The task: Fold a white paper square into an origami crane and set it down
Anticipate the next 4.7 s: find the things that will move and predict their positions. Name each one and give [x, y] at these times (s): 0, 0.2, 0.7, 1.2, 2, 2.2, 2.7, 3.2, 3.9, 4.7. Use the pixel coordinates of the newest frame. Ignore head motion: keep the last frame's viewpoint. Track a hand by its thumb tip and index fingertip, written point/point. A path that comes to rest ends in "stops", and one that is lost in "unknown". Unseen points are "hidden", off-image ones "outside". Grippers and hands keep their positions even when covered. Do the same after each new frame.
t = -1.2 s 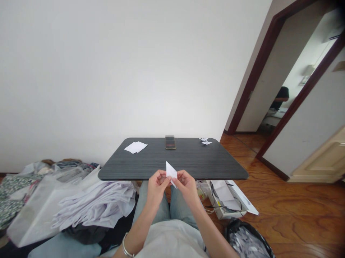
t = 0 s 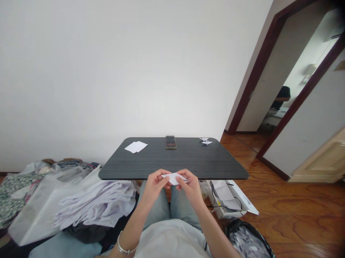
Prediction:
left hand: [171, 177]/[172, 175] [171, 177]/[172, 176] [171, 178]/[172, 179] [170, 177]/[167, 179] [170, 179]/[167, 180] [172, 179]/[170, 178] [174, 180]/[172, 180] [174, 180]/[171, 180] [174, 181]/[172, 179] [171, 180]/[169, 181]
right hand: [176, 177]/[177, 177] [178, 177]/[177, 178] [180, 178]/[179, 181] [182, 179]/[181, 183] [181, 181]/[180, 185] [181, 181]/[180, 184] [177, 182]/[178, 184] [177, 179]/[178, 182] stops

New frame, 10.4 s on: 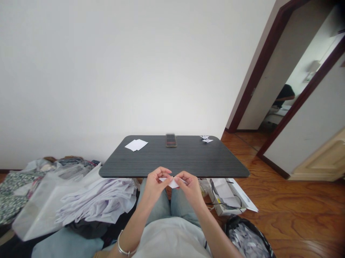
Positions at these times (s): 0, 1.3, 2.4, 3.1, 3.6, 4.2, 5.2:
left hand: [173, 177]/[171, 174] [167, 177]/[167, 178] [163, 171]/[166, 176] [169, 178]/[168, 183] [171, 178]/[170, 182] [167, 178]/[166, 179] [170, 173]/[169, 180]

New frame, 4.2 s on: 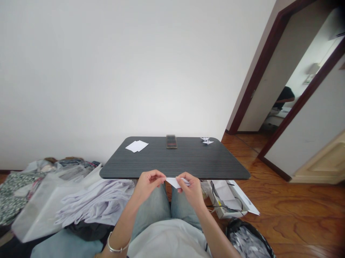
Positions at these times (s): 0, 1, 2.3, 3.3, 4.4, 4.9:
right hand: [177, 178]/[177, 184] [178, 177]/[177, 182] [181, 181]/[178, 185] [181, 183]/[177, 187] stops

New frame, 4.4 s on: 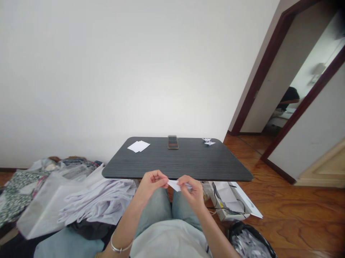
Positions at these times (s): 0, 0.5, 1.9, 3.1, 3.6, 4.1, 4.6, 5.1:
left hand: [171, 180]/[166, 181] [170, 181]/[169, 176] [171, 179]/[171, 180] [171, 180]/[170, 182] [175, 177]/[174, 182] [172, 177]/[170, 176] [173, 180]/[169, 181] [171, 179]/[171, 178]

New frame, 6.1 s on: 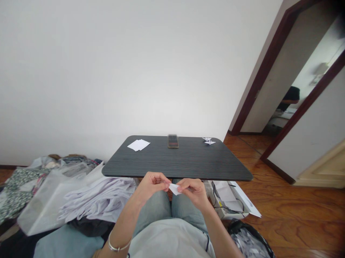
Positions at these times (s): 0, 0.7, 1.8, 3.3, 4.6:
left hand: [173, 185]/[171, 185] [172, 181]/[170, 181] [169, 177]/[169, 182] [171, 180]/[169, 185] [170, 177]/[168, 182]
right hand: [178, 189]/[178, 193] [176, 183]/[178, 184] [175, 181]/[175, 187] [173, 185]/[171, 189] [173, 182]/[174, 183]

